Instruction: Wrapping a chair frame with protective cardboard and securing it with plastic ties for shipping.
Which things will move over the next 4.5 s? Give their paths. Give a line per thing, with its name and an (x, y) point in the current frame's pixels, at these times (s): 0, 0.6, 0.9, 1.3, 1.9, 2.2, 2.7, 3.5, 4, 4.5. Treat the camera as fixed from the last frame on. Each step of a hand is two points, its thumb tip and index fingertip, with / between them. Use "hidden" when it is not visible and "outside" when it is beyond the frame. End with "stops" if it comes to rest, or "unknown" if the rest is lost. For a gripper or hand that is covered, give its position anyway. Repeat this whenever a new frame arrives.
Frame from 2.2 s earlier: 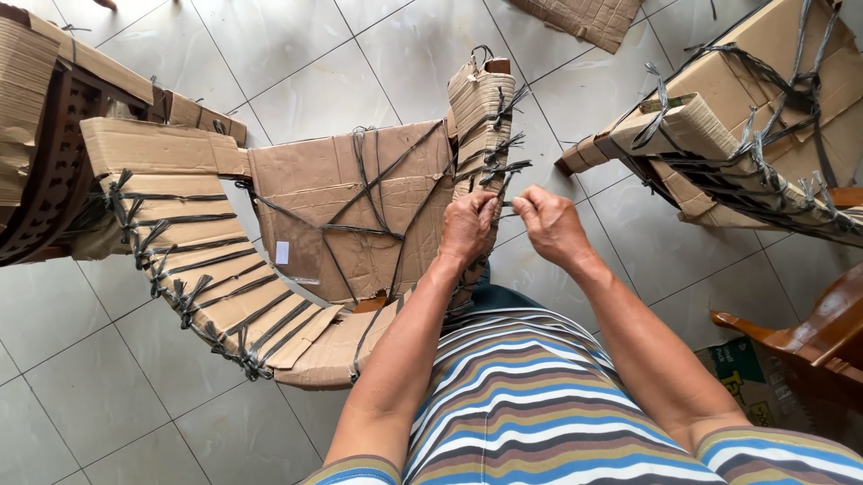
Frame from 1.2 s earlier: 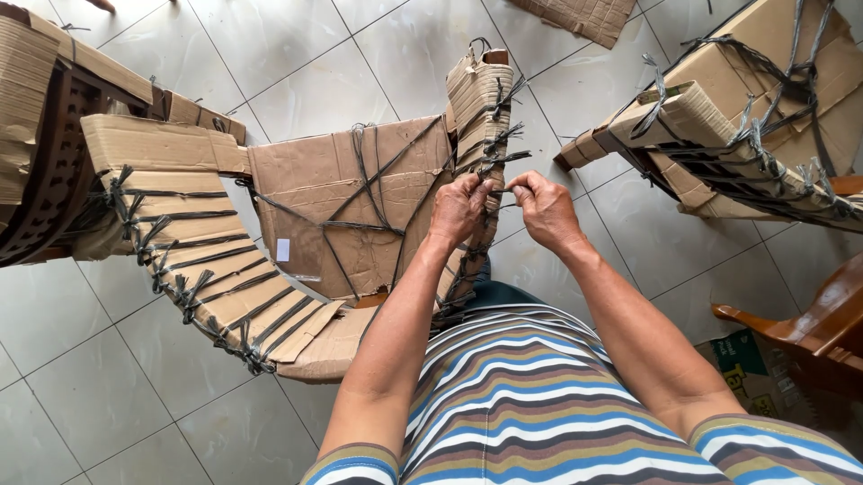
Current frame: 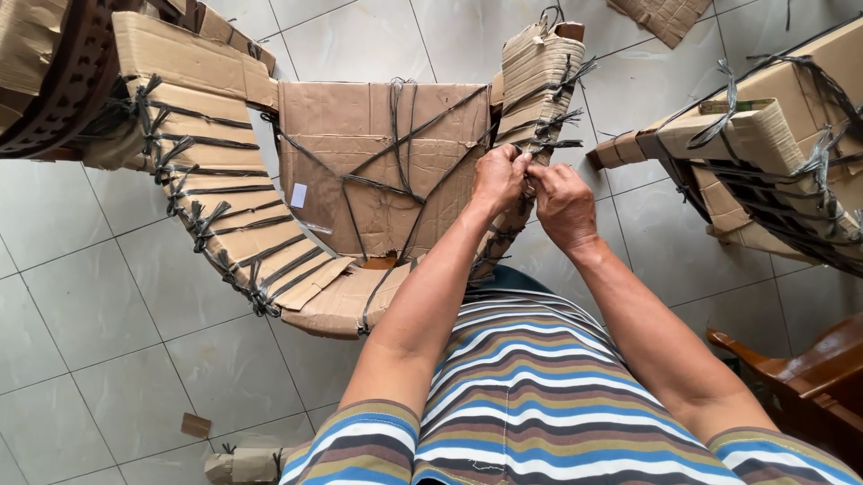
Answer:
dark plastic tie: (527, 170) (535, 183) (530, 180) (529, 173) (542, 182) (547, 179) (536, 165) (532, 171) (528, 166) (525, 162)
left hand: (526, 155)/(525, 163) (536, 194)/(536, 179) (527, 192)/(520, 189) (519, 182)/(511, 180) (524, 159)/(528, 172) (540, 179)/(540, 168) (533, 176)/(534, 169) (531, 164)/(532, 166) (524, 158)/(527, 160) (522, 175)/(519, 148)
right hand: (531, 177)/(528, 170) (541, 182)/(534, 184) (535, 177)/(531, 179) (543, 171)/(541, 173) (568, 180)/(568, 192) (564, 174)/(566, 184) (541, 162)/(530, 153) (543, 170)/(539, 168) (531, 168)/(532, 171) (534, 167)/(528, 163)

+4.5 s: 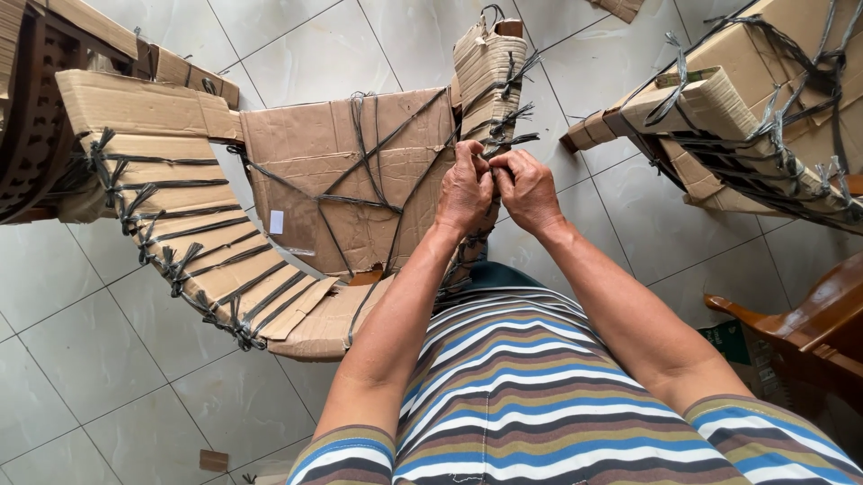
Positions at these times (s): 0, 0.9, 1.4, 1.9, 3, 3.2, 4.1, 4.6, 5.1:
cardboard-wrapped chair with many ties: (330, 205) (330, 205) (330, 205) (330, 205) (345, 212) (364, 203) (419, 165) (424, 164) (429, 163)
left hand: (486, 176)/(479, 150) (485, 174)/(487, 174) (490, 175)/(487, 180) (478, 185)/(477, 185) (369, 312)/(371, 305) (311, 353)/(314, 343) (302, 469)/(310, 461) (204, 440)/(210, 436) (83, 429)/(93, 421)
right hand: (496, 167)/(490, 164) (496, 171)/(493, 172) (497, 170)/(495, 171) (507, 172)/(510, 180) (527, 256)/(524, 263) (503, 239)/(500, 236) (507, 240)/(514, 238) unknown

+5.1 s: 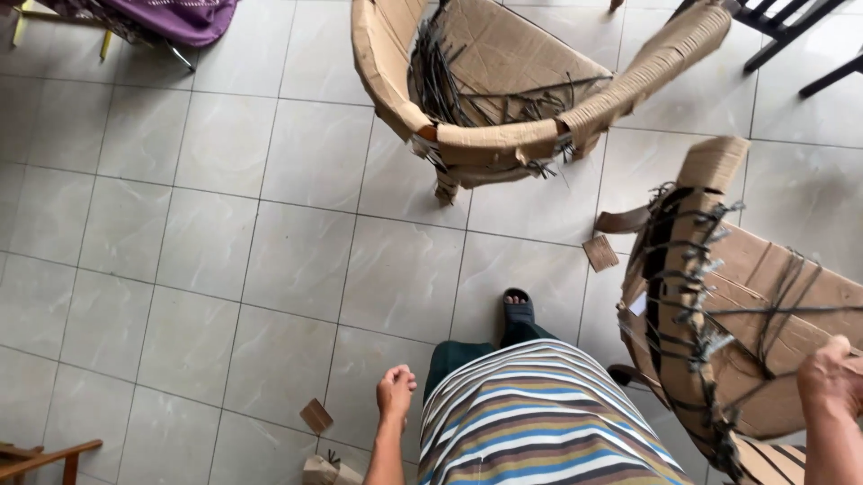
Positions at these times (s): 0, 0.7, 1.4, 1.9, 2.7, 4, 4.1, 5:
dark plastic tie: hidden hidden hidden (524, 99) (514, 27) (511, 130) (515, 136) (467, 93)
left hand: (406, 372)/(409, 368) (323, 270)/(328, 272) (391, 82)/(359, 78) (389, 85)/(356, 82) (388, 81)/(355, 83) (442, 37)/(451, 46) (443, 35)/(453, 38) (453, 64)/(439, 91)
right hand: (829, 354)/(835, 350) (629, 279)/(644, 261) (576, 65)/(576, 50) (527, 118)/(523, 113) (537, 25)/(530, 36) (593, 218)/(586, 220) (599, 236)/(598, 237) (489, 103)/(487, 106)

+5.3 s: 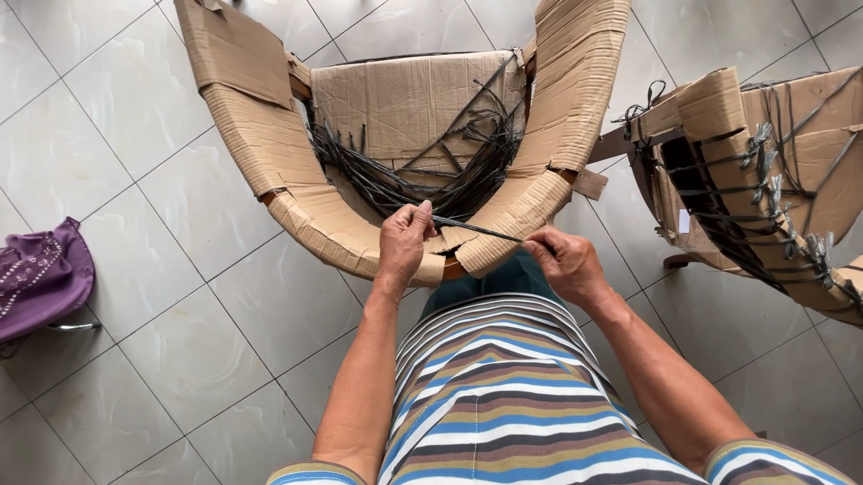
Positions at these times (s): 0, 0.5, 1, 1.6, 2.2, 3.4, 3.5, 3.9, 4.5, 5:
dark plastic tie: (483, 230) (548, 238) (616, 265) (540, 228) (473, 197) (539, 225) (534, 221) stops
left hand: (430, 200)/(434, 224) (482, 222)/(478, 224) (505, 264)/(506, 212) (485, 207)/(483, 216) (471, 186)/(475, 188) (538, 225)/(543, 225) (536, 224)/(543, 227) (539, 221)/(532, 234) (535, 205)/(521, 219) (530, 204)/(516, 217)
right hand: (525, 243)/(520, 243) (600, 258)/(594, 259) (620, 267)/(619, 269) (536, 238)/(535, 242) (537, 237)/(534, 246) (544, 231)/(544, 241) (541, 223)/(541, 233) (554, 212)/(556, 208) (550, 216)/(542, 226) (543, 223)/(550, 201)

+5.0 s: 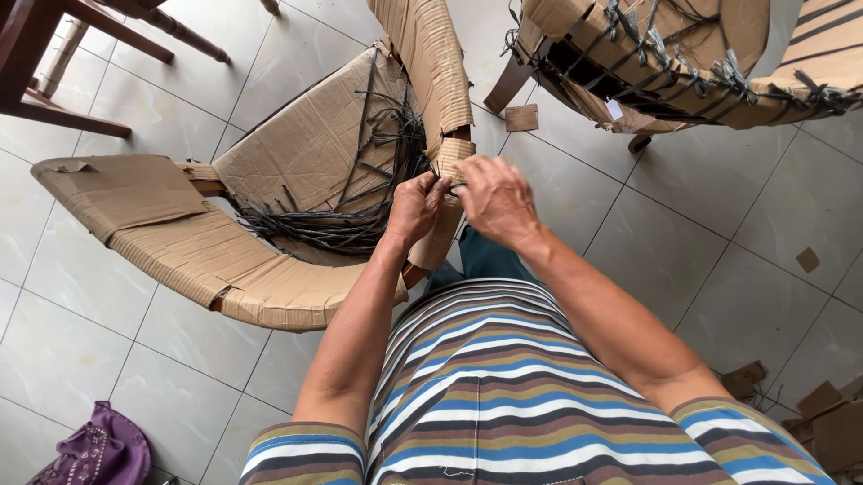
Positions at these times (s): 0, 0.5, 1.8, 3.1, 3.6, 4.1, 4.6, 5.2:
dark plastic tie: (453, 187) (445, 187) (442, 196) (454, 200) (472, 199) (455, 192) (447, 185) (446, 187)
left hand: (446, 179)/(442, 196) (443, 165)/(445, 188) (445, 198)/(444, 213) (429, 207)/(427, 211) (457, 185)/(455, 191) (459, 199)/(461, 189) (457, 193)/(456, 193) (449, 187)/(450, 191)
right hand: (462, 191)/(457, 168) (450, 195)/(451, 176) (448, 190)/(451, 197) (492, 202)/(495, 209) (504, 198)/(507, 208) (455, 175)/(456, 187) (463, 158)/(453, 162) (464, 190)/(452, 188)

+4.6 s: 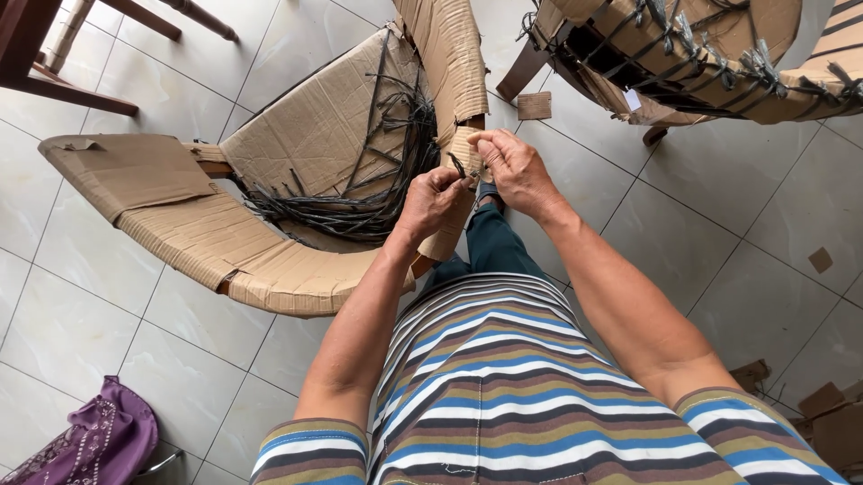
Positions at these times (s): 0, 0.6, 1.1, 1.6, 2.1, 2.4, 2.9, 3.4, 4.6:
left hand: (470, 180)/(469, 179) (463, 173)/(463, 177) (459, 184)/(442, 156) (458, 187)/(445, 156) (453, 188)/(450, 156) (456, 182)/(456, 184) (467, 187)/(461, 183) (460, 188)/(456, 190) (351, 254)/(354, 265)
right hand: (480, 143)/(469, 147) (478, 177)/(466, 175) (464, 174)/(469, 178) (465, 180)/(458, 177) (463, 184)/(462, 185) (468, 179)/(465, 185) (468, 179)/(464, 182) (467, 180)/(466, 180) (520, 141)/(516, 145)

